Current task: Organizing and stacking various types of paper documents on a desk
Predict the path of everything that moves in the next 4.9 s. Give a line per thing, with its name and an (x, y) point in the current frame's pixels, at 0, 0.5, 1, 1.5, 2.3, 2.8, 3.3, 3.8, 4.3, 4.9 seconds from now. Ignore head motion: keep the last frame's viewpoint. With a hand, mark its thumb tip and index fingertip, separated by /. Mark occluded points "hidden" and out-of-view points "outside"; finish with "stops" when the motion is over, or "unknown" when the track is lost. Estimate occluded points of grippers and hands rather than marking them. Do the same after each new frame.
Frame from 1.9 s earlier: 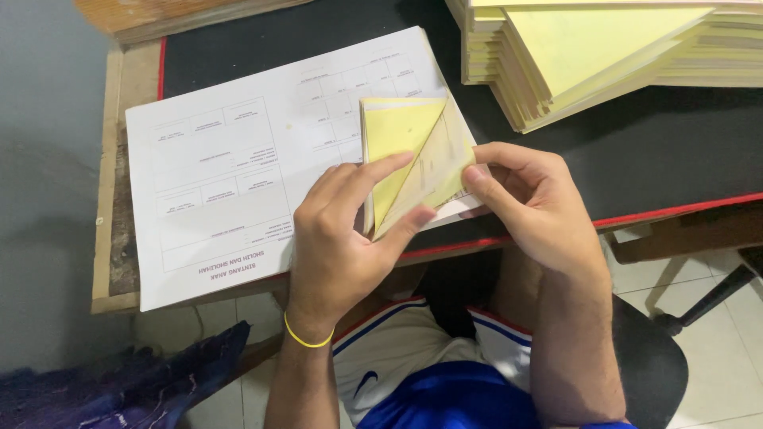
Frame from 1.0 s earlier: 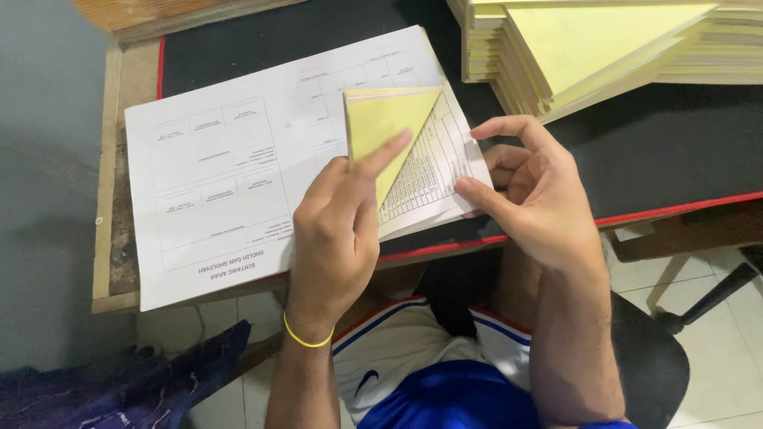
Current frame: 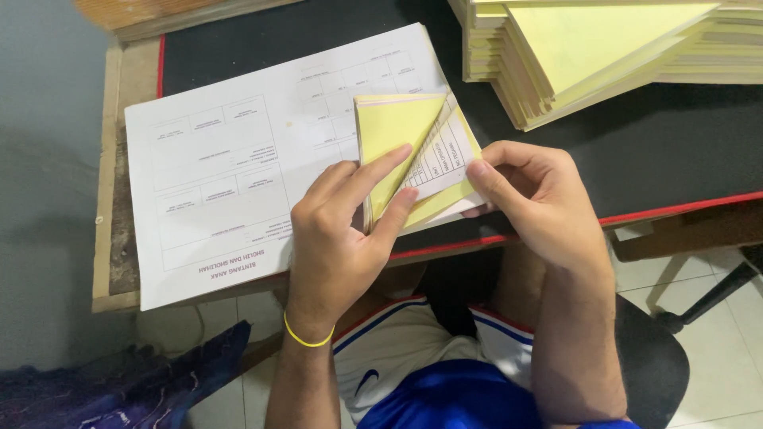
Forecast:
bundle of white forms with yellow back: (292, 164) (296, 163) (296, 163) (296, 163) (269, 200) (450, 280) outside outside outside outside
left hand: (411, 190)/(406, 149) (421, 193)/(415, 168) (395, 175)/(381, 194) (399, 181)/(381, 189) (386, 198)/(403, 173) outside/(582, 421) (565, 302)/(529, 271) outside outside/(720, 22) outside
right hand: (469, 167)/(461, 181) (468, 165)/(475, 190) (466, 165)/(469, 183) (469, 166)/(474, 175) (542, 194)/(510, 183) (603, 267)/(577, 244) outside outside outside outside

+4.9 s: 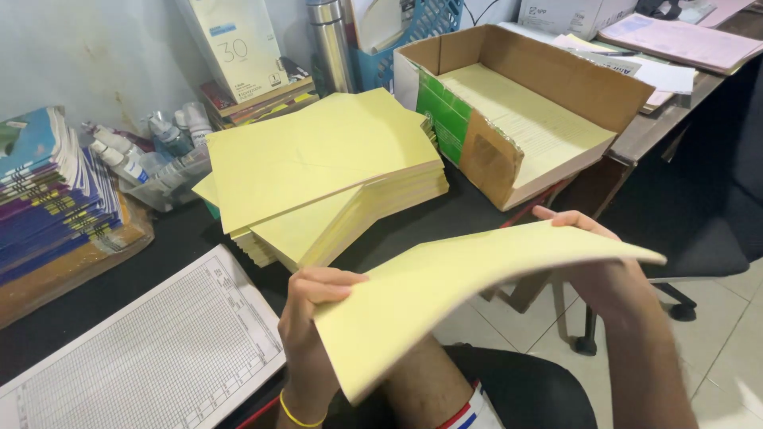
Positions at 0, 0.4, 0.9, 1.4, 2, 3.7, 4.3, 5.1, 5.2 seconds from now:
bundle of white forms with yellow back: (459, 272) (451, 376) (450, 333) (466, 286) (446, 198) (297, 149) (304, 167) (311, 166) (311, 165)
left hand: (362, 297)/(344, 299) (371, 377)/(357, 403) (332, 383)/(284, 342) (334, 339)/(323, 287) (310, 292)/(274, 282) (235, 192)/(207, 181) (228, 202)/(233, 202) (221, 191)/(210, 193) (205, 188)/(209, 193)
right hand: (581, 242)/(551, 228) (582, 277)/(517, 291) (576, 301)/(568, 264) (544, 270)/(543, 244) (547, 223)/(566, 203) (358, 79)/(378, 91) (359, 107)/(364, 96) (366, 110)/(363, 91) (366, 111)/(364, 93)

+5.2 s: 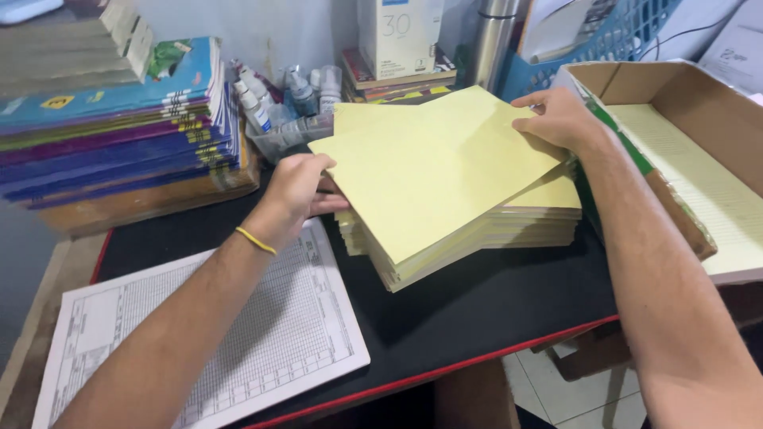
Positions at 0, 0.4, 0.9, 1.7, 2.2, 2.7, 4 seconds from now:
bundle of white forms with yellow back: (436, 167) (434, 167) (433, 172) (429, 172) (431, 173) (435, 169) (426, 186)
left hand: (337, 162)/(332, 165) (335, 182)/(332, 167) (342, 181)/(336, 164) (344, 180)/(343, 176) (342, 183)/(340, 175) (338, 184)/(341, 184) (349, 396)/(304, 358)
right hand: (514, 126)/(516, 104) (514, 125)/(511, 108) (557, 127)/(540, 86) (582, 162)/(550, 136) (580, 157)/(542, 137) (469, 236)/(448, 212) (419, 231)/(447, 191)

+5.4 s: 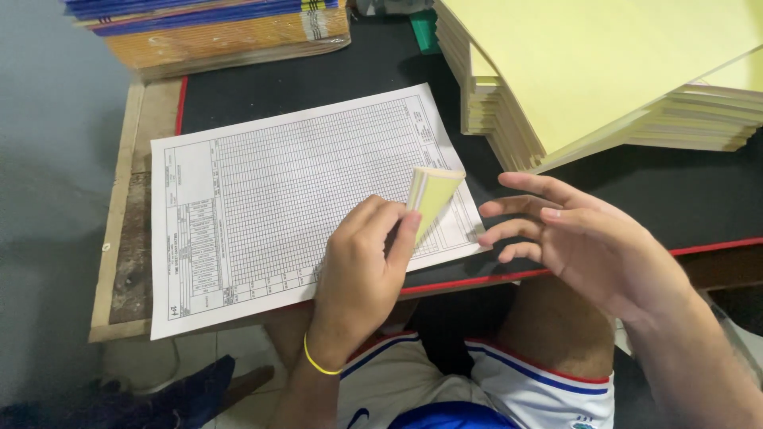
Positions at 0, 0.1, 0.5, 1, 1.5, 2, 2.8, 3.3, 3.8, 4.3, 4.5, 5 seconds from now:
left hand: (415, 218)/(411, 227) (405, 214)/(399, 233) (410, 221)/(405, 236) (449, 249)/(410, 183) (444, 235)/(406, 179) (378, 217)/(376, 175) (377, 212)/(314, 141) (437, 260)/(398, 193) (391, 220)/(379, 181) (429, 249)/(390, 184) (378, 246)/(383, 179) (383, 241)/(368, 172)
right hand: (544, 213)/(497, 181) (538, 218)/(493, 181) (463, 189)/(460, 145) (464, 205)/(440, 172) (471, 218)/(446, 199) (465, 223)/(470, 153) (455, 221)/(460, 163) (451, 209)/(475, 234) (462, 217)/(442, 203) (449, 227)/(459, 173) (459, 215)/(455, 167) (459, 215)/(460, 167)

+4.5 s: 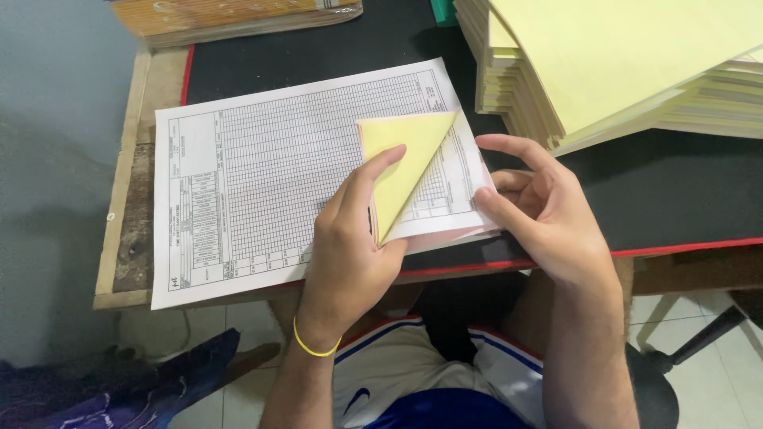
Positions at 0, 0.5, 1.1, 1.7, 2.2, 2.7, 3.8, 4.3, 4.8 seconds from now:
left hand: (389, 224)/(398, 153) (396, 219)/(382, 144) (446, 229)/(415, 164) (378, 187)/(358, 224) (440, 227)/(411, 161) (393, 192)/(371, 139) (431, 213)/(424, 171) (423, 211)/(415, 173) (419, 208)/(418, 171)
right hand: (477, 195)/(475, 144) (477, 195)/(481, 144) (467, 201)/(479, 147) (477, 198)/(459, 183) (466, 204)/(482, 151) (478, 196)/(459, 172) (465, 192)/(465, 155) (467, 185)/(484, 208) (471, 188)/(478, 201)

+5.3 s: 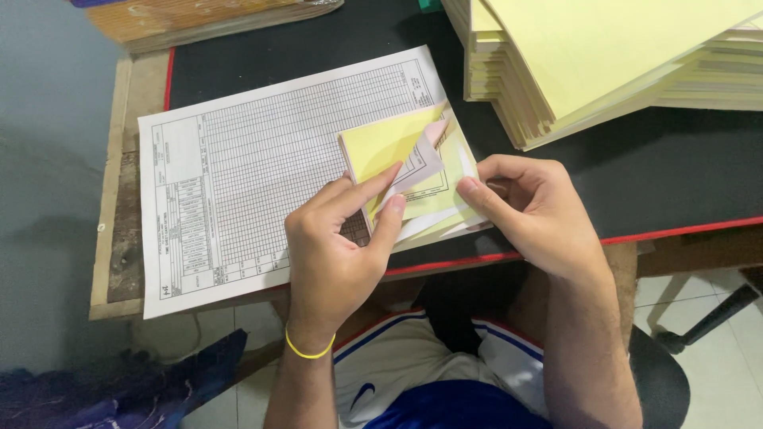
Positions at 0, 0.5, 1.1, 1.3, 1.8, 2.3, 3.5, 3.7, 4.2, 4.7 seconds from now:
left hand: (398, 197)/(400, 164) (426, 214)/(398, 164) (391, 197)/(371, 133) (384, 201)/(417, 166) (382, 214)/(390, 152) (371, 186)/(352, 124) (415, 206)/(410, 162) (429, 214)/(413, 164) (415, 208)/(406, 162) (420, 205)/(406, 164)
right hand: (461, 184)/(457, 197) (462, 185)/(460, 194) (475, 197)/(449, 171) (467, 194)/(459, 160) (469, 185)/(452, 160) (461, 190)/(467, 163) (465, 181)/(460, 151) (468, 183)/(456, 196) (471, 179)/(465, 204) (479, 186)/(452, 180)

